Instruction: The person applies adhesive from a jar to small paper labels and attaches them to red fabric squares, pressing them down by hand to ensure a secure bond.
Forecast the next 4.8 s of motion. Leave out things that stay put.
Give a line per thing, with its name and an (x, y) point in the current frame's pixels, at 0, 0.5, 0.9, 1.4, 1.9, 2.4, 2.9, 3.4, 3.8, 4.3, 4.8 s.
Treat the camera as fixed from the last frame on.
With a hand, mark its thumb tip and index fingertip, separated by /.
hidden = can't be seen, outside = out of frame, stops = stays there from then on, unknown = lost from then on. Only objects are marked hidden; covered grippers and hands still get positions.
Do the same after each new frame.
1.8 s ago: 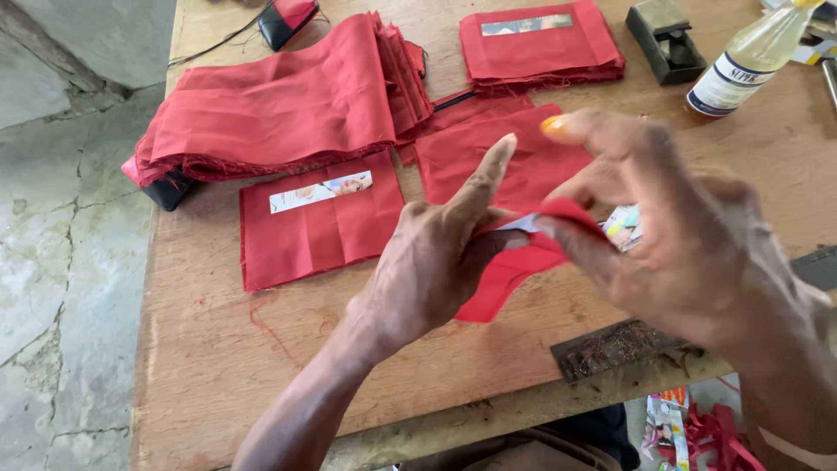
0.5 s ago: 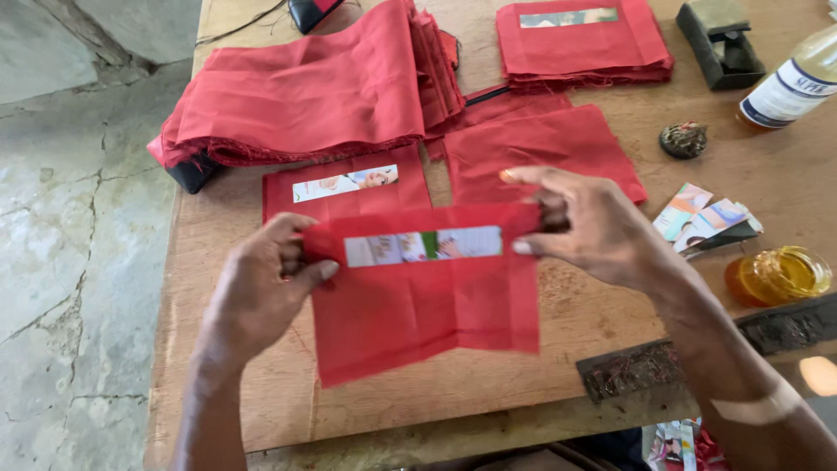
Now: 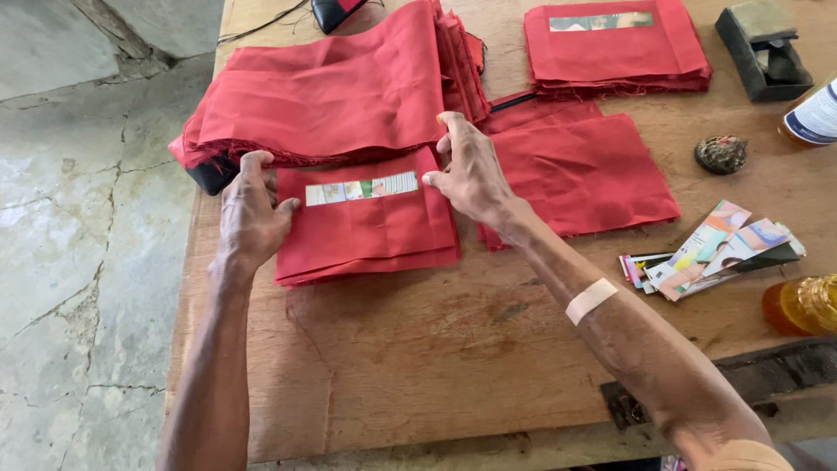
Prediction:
left hand: (300, 201)/(270, 158) (298, 204)/(280, 179) (304, 205)/(275, 170) (272, 193)/(259, 148) (360, 82)/(311, 33) (453, 120)/(421, 70) (598, 267)/(588, 233) (648, 269)/(677, 238) (702, 338)/(700, 310) (671, 279)/(692, 266) (661, 223)/(690, 203)
right hand: (423, 175)/(442, 110) (436, 224)/(427, 154) (445, 218)/(435, 164) (451, 243)/(430, 189) (466, 245)/(438, 195) (483, 236)/(473, 185) (693, 245)/(614, 211) (820, 295)/(688, 250) (813, 323)/(700, 265) outside/(733, 273) outside

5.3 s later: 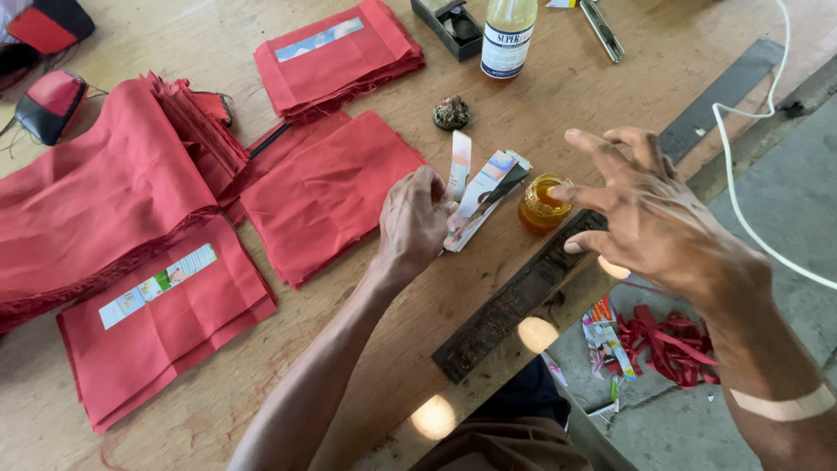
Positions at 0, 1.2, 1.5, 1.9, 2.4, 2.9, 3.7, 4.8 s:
paper label strip with woman's picture: (456, 177) (518, 289) (517, 297) (521, 300) (521, 302) (517, 307) (507, 307) (507, 307)
left hand: (455, 206)/(438, 195) (501, 302)/(509, 290) (503, 317)/(502, 300) (507, 323)/(504, 304) (510, 325)/(507, 306) (492, 316)/(500, 305) (456, 396)/(443, 318) (456, 392)/(439, 322)
right hand: (569, 260)/(560, 199) (644, 223)/(665, 168) (584, 328)/(591, 246) (573, 353)/(575, 261) (562, 353)/(569, 259) (542, 380)/(531, 325) (509, 435)/(483, 360) (588, 248)/(576, 202)

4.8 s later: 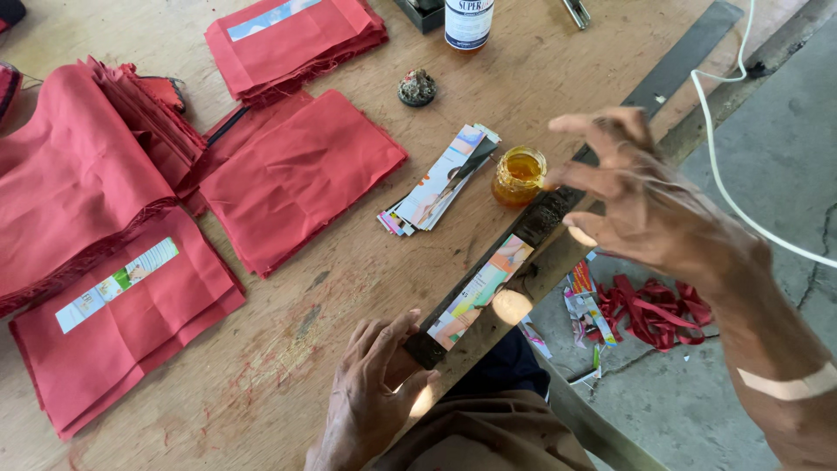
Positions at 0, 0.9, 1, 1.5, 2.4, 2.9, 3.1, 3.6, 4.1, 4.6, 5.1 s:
paper label strip with woman's picture: (480, 292) (480, 292) (480, 292) (480, 292) (480, 292) (480, 292) (480, 292) (480, 292) (480, 292) (495, 281) (497, 281)
left hand: (435, 378)/(414, 309) (436, 378)/(416, 309) (436, 377)/(415, 308) (436, 375)/(416, 306) (434, 378)/(413, 306) (435, 377)/(413, 307) (433, 377)/(411, 307) (454, 375)/(421, 314) (448, 362)/(424, 311) (465, 347)/(457, 319) (461, 345)/(460, 329)
right hand: (561, 224)/(547, 177) (529, 330)/(524, 233) (531, 331)/(527, 246) (508, 382)/(471, 298) (529, 367)/(468, 316) (523, 365)/(461, 320) (532, 368)/(458, 319) (586, 317)/(533, 257) (545, 355)/(493, 287) (516, 346)/(492, 278) (499, 348)/(493, 291)

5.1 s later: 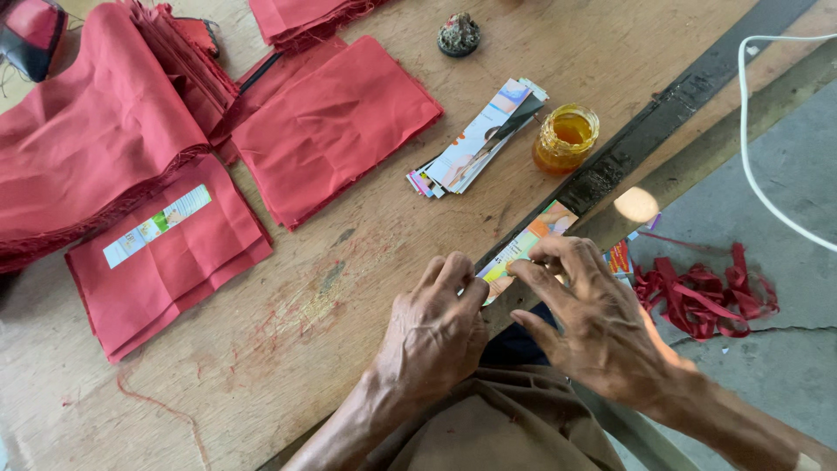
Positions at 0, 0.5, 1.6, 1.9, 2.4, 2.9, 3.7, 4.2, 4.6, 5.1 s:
paper label strip with woman's picture: (522, 253) (512, 256) (542, 201) (537, 194) (541, 191) (562, 179) (506, 205) (419, 256) (389, 263) (323, 280)
red fabric square: (336, 130) (336, 130) (333, 125) (334, 119) (315, 94) (285, 253) (303, 312) (241, 334) stops
left hand: (478, 316)/(477, 299) (469, 306)/(462, 279) (328, 185)/(331, 149) (335, 168)/(324, 150) (293, 145)/(288, 113) (305, 330)/(345, 263) (355, 399)/(368, 345) (320, 340)/(331, 318) (337, 343)/(338, 318) (270, 329)/(259, 331)
right hand: (517, 323)/(516, 263) (511, 276)/(515, 261) (578, 217)/(602, 177) (552, 216)/(565, 176) (555, 198)/(557, 159) (590, 182)/(589, 167) (520, 206)/(529, 190) (438, 267)/(429, 247) (437, 229)/(427, 209) (377, 256)/(383, 246)

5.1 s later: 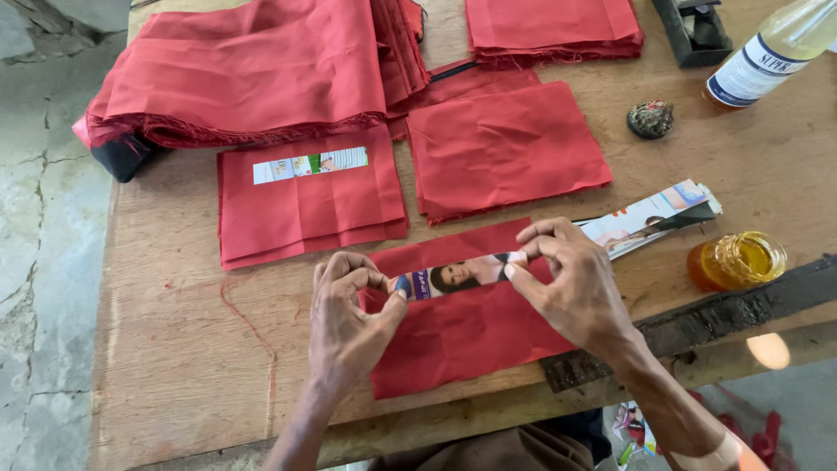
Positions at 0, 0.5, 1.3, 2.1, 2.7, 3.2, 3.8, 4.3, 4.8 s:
red fabric square: (464, 314) (464, 314) (464, 314) (464, 314) (464, 314) (464, 314) (464, 314) (464, 314) (475, 328)
left hand: (396, 298)/(386, 296) (397, 286)/(386, 291) (401, 282)/(372, 259) (347, 260)/(313, 238) (397, 278)/(344, 241) (397, 283)/(343, 240) (466, 309)/(434, 254) (410, 331)/(381, 278) (380, 295)/(358, 237)
right hand: (515, 277)/(522, 269) (497, 263)/(508, 258) (501, 248)/(516, 232) (575, 248)/(586, 208) (519, 267)/(519, 220) (471, 307)/(488, 240) (515, 290)/(521, 235) (421, 323)/(425, 260) (496, 278)/(495, 201)

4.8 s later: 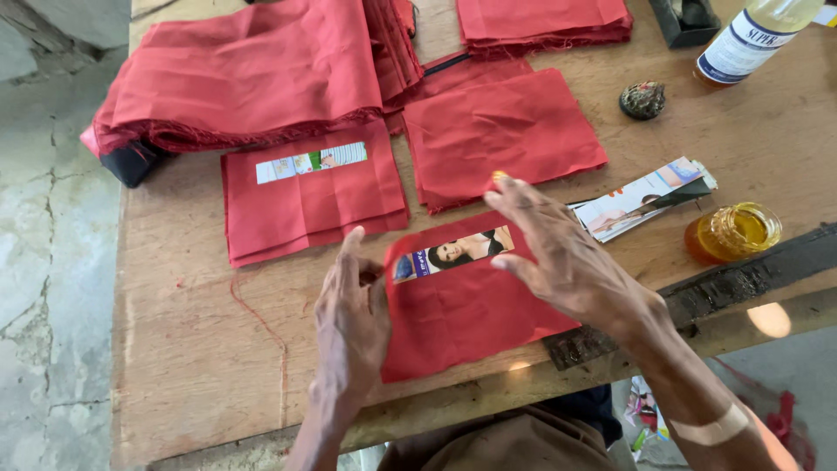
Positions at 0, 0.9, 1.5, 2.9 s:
paper label strip with woman's picture: (452, 254) (427, 258) (431, 248) (307, 160)
red fabric square: (468, 298) (433, 281) (453, 270) (311, 185)
left hand: (379, 283)/(354, 227) (382, 265)/(299, 188) (453, 298)/(358, 151) (247, 177)/(185, 126)
right hand: (492, 261)/(488, 184) (467, 263)/(447, 148) (506, 230)/(502, 126) (373, 147)/(387, 85)

